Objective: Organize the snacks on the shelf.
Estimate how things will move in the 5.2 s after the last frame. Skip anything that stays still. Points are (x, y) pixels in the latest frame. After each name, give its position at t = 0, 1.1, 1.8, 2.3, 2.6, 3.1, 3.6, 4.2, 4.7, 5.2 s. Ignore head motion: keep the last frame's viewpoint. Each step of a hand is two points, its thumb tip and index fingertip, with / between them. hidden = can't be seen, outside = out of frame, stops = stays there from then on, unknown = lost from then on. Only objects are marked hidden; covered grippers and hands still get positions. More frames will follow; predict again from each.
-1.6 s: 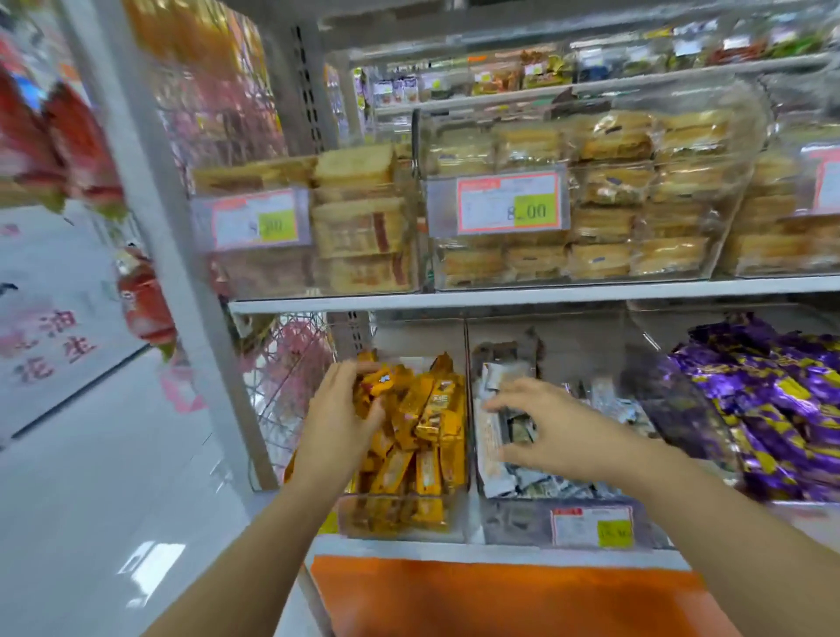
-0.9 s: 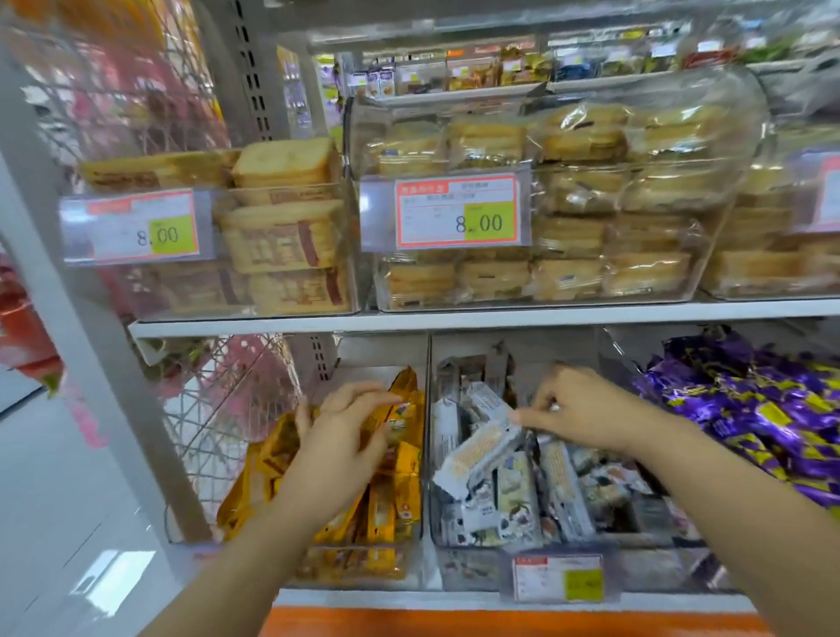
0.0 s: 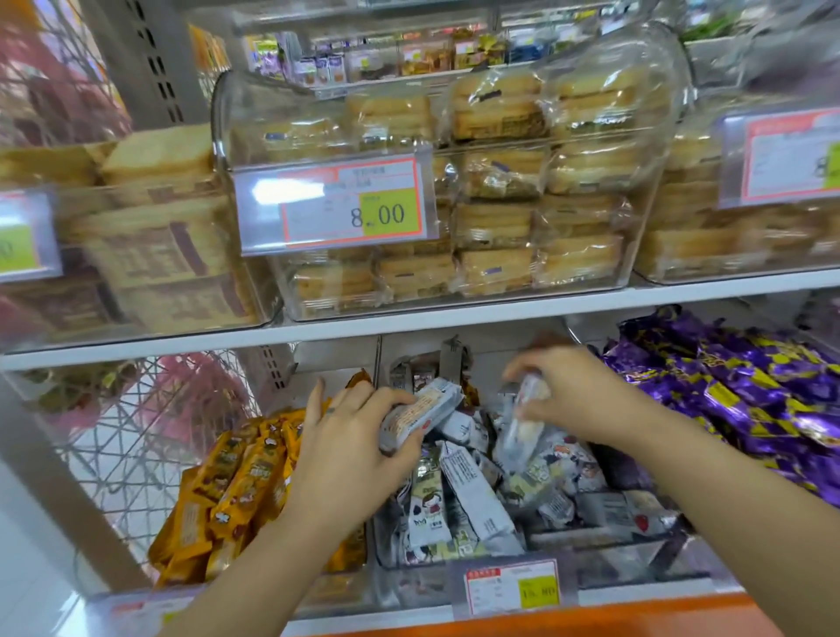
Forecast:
white snack packet: (423, 412) (468, 395) (468, 395) (468, 395) (468, 395) (468, 395) (468, 395) hidden hidden hidden
white snack packet: (521, 423) (538, 416) hidden hidden hidden hidden hidden hidden hidden hidden
orange snack packet: hidden hidden hidden (481, 475) (481, 475) (479, 470) (485, 452) (363, 405) (306, 439) hidden
left hand: (421, 425)/(415, 403) (513, 452)/(520, 409) (496, 445)/(501, 415) (464, 393)/(484, 365) (415, 423)/(430, 400) (406, 444)/(420, 422) (407, 444)/(423, 422) (357, 435)/(351, 386) (298, 446)/(300, 430) (389, 423)/(402, 411)
right hand: (512, 403)/(499, 375) (526, 405)/(512, 375) (539, 429)/(529, 434) (588, 420)/(537, 412) (509, 434)/(485, 430) (474, 474)/(488, 432) (470, 470)/(493, 450) (406, 421)/(398, 363) (451, 388)/(442, 349) (441, 416)/(433, 379)

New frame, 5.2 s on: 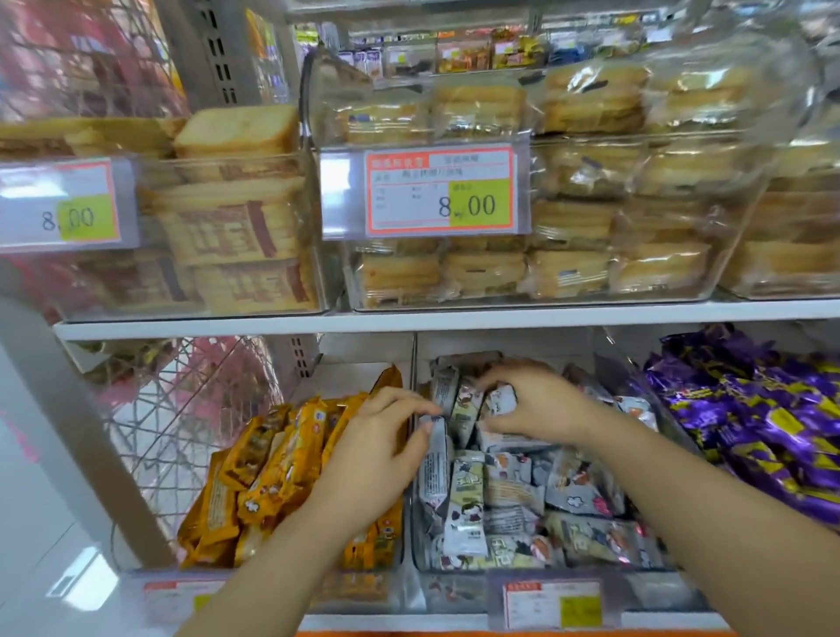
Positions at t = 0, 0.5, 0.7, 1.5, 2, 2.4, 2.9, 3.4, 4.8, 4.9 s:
bunch of orange snack packets: hidden (440, 391) (440, 391) (440, 391) (465, 415) (462, 416) (463, 420) (435, 407) (267, 438) (267, 438)
left hand: (430, 423)/(443, 412) (433, 421)/(446, 413) (431, 421)/(442, 411) (434, 421)/(440, 413) (430, 425)/(438, 415) (430, 421)/(438, 415) (430, 420)/(440, 414) (435, 448)/(421, 366) (413, 398)/(425, 385) (413, 397)/(426, 385)
right hand: (479, 420)/(470, 382) (536, 445)/(531, 433) (500, 401)/(483, 357) (567, 374)/(571, 337) (487, 431)/(469, 394) (475, 428)/(472, 383) (473, 447)/(464, 406) (445, 438)/(424, 368) (483, 413)/(469, 378) (491, 416)/(466, 385)

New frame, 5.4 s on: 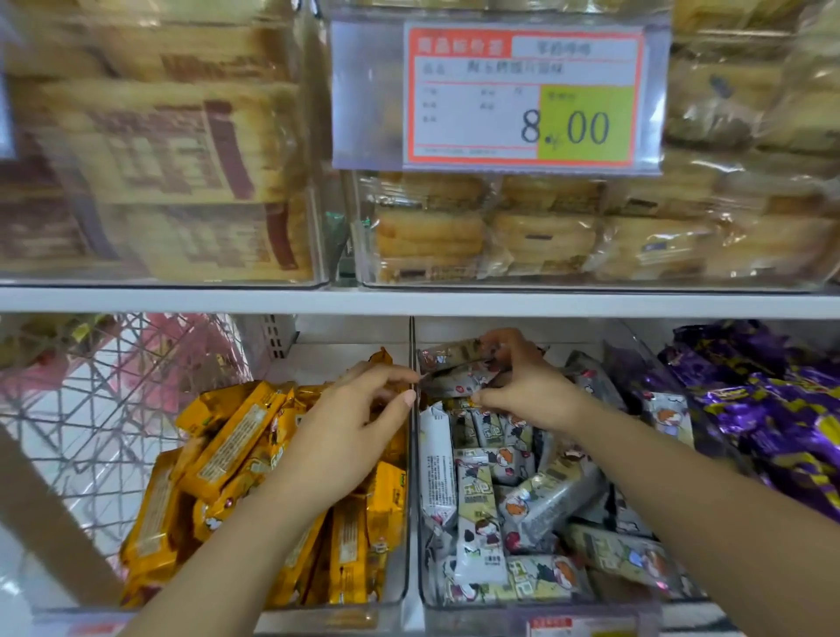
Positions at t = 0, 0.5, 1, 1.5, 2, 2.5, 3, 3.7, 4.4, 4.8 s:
orange snack packet: (459, 396) (459, 396) (459, 396) (459, 396) (459, 396) (460, 386) (460, 375) (328, 404) (317, 422) (316, 432)
white and green cow-print snack packet: (478, 519) (478, 519) (478, 519) (478, 519) (478, 519) (478, 519) (478, 519) (468, 547) (457, 452) (457, 452)
bunch of silver snack packets: (459, 368) (450, 375) (460, 361) (615, 347) hidden hidden hidden hidden hidden hidden
left hand: (414, 392)/(428, 377) (412, 391)/(424, 372) (409, 391)/(422, 372) (409, 398)/(425, 388) (397, 396)/(414, 380) (399, 400)/(415, 383) (425, 411)/(431, 341) (334, 410)/(319, 362) (338, 449)/(341, 420) (449, 432)/(458, 408)
right hand: (470, 394)/(479, 338) (446, 405)/(458, 341) (463, 371)/(457, 353) (581, 388)/(572, 352) (430, 385)/(419, 355) (436, 388)/(439, 388) (476, 384)/(465, 358) (479, 585)/(425, 534) (551, 568)/(500, 477) (543, 460)/(503, 415)

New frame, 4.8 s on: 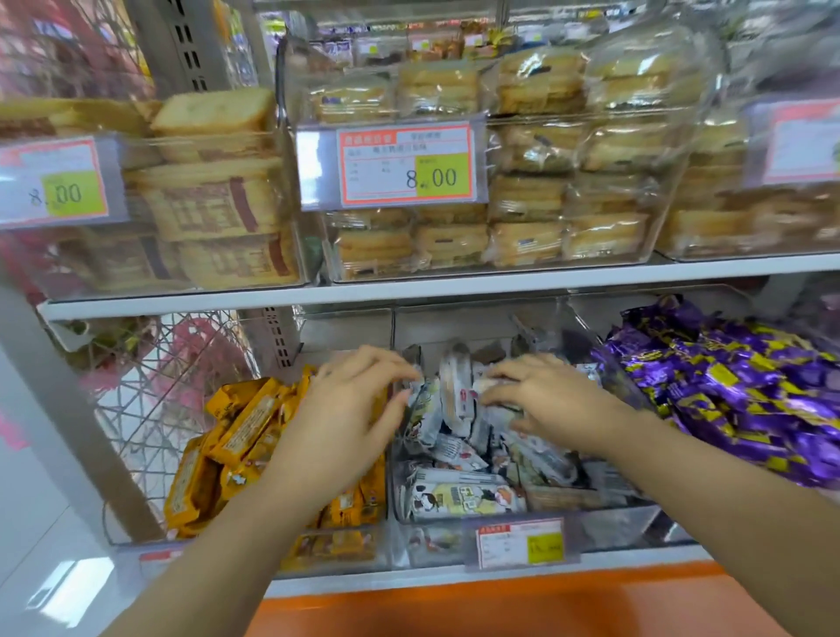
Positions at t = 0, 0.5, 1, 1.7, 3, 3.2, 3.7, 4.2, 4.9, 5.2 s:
left hand: (409, 387)/(420, 374) (565, 430)/(576, 368) (515, 437)/(546, 391) (576, 437)/(572, 411) (286, 439)/(300, 414) (233, 441)/(242, 406) (278, 450)/(281, 384) (230, 429)/(250, 389) (259, 477)/(276, 422) (271, 464)/(283, 421)
right hand: (501, 420)/(468, 388) (608, 430)/(566, 398) (620, 415)/(570, 388) (612, 410)/(564, 383) (394, 429)/(387, 416) (345, 469)/(328, 426) (330, 366)/(323, 350) (304, 413)/(289, 388) (292, 469)/(266, 404) (308, 367)/(295, 318)

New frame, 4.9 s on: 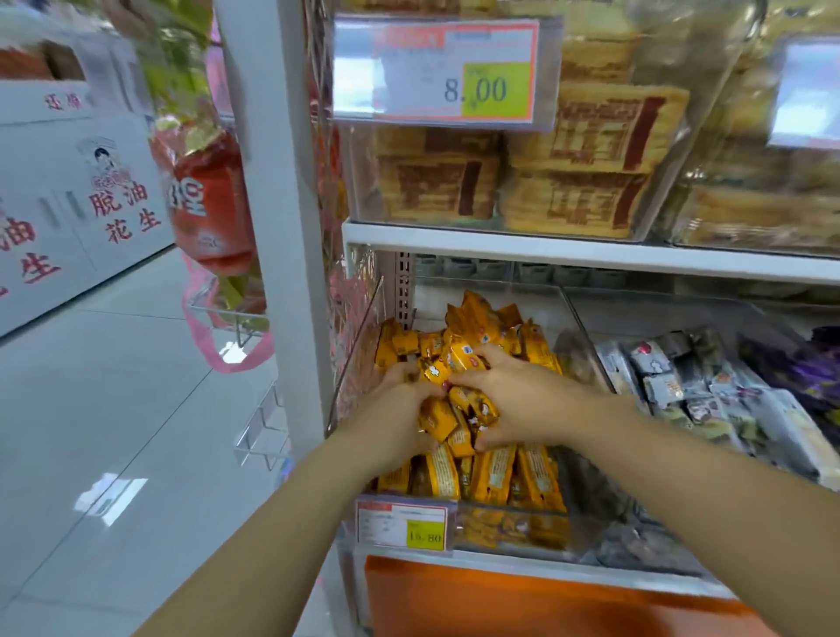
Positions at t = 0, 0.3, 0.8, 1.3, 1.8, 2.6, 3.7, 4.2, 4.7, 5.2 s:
pair of orange snack packets: (516, 477) (516, 477) (506, 473) (510, 473) (489, 347) (488, 318) stops
left hand: (434, 441)/(445, 387) (449, 430)/(455, 388) (435, 407)/(449, 385) (445, 356)/(459, 320) (421, 390)/(444, 345) (361, 427)/(393, 410) (319, 415)/(341, 424) (321, 412)/(344, 420) (318, 418)/(340, 427) (321, 420)/(343, 428)
right hand: (473, 439)/(440, 366) (502, 335)/(489, 281) (518, 469)/(458, 438) (552, 467)/(472, 450) (496, 376)/(491, 309) (443, 352)/(422, 327) (391, 345)/(398, 355) (390, 327)/(379, 322) (427, 461)/(380, 461) (418, 480)/(416, 435)

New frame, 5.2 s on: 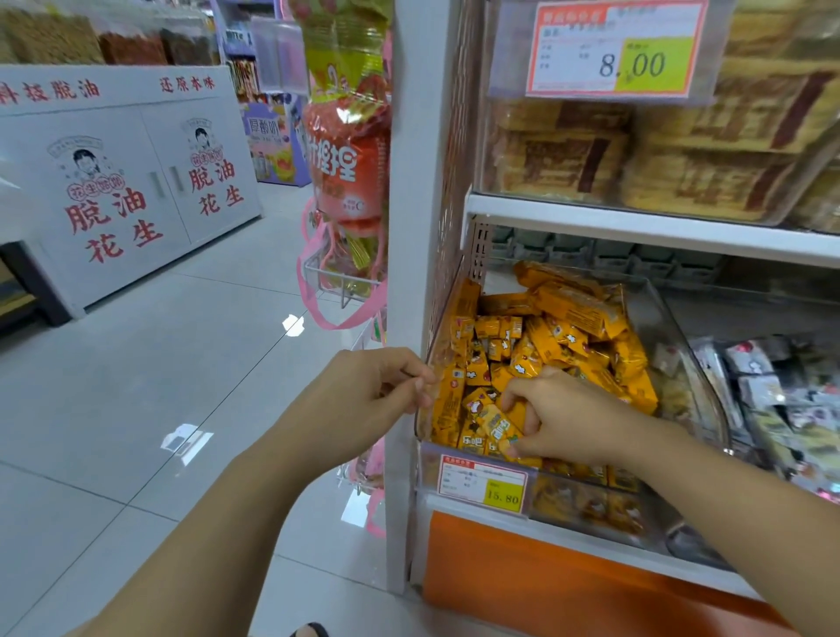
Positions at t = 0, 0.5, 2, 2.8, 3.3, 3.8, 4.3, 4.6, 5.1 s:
left hand: (420, 377)/(439, 387) (417, 375)/(440, 387) (438, 388)/(452, 387) (443, 386)/(454, 382) (438, 383)/(455, 376) (434, 387)/(450, 380) (438, 385)/(453, 379) (436, 388)/(453, 378) (449, 388)/(464, 380)
right hand: (495, 447)/(493, 407) (462, 430)/(432, 379) (445, 402)/(451, 371) (525, 447)/(547, 436) (477, 394)/(442, 380) (458, 432)/(430, 419) (477, 426)/(442, 419) (470, 417)/(432, 395) (476, 428)/(457, 385)

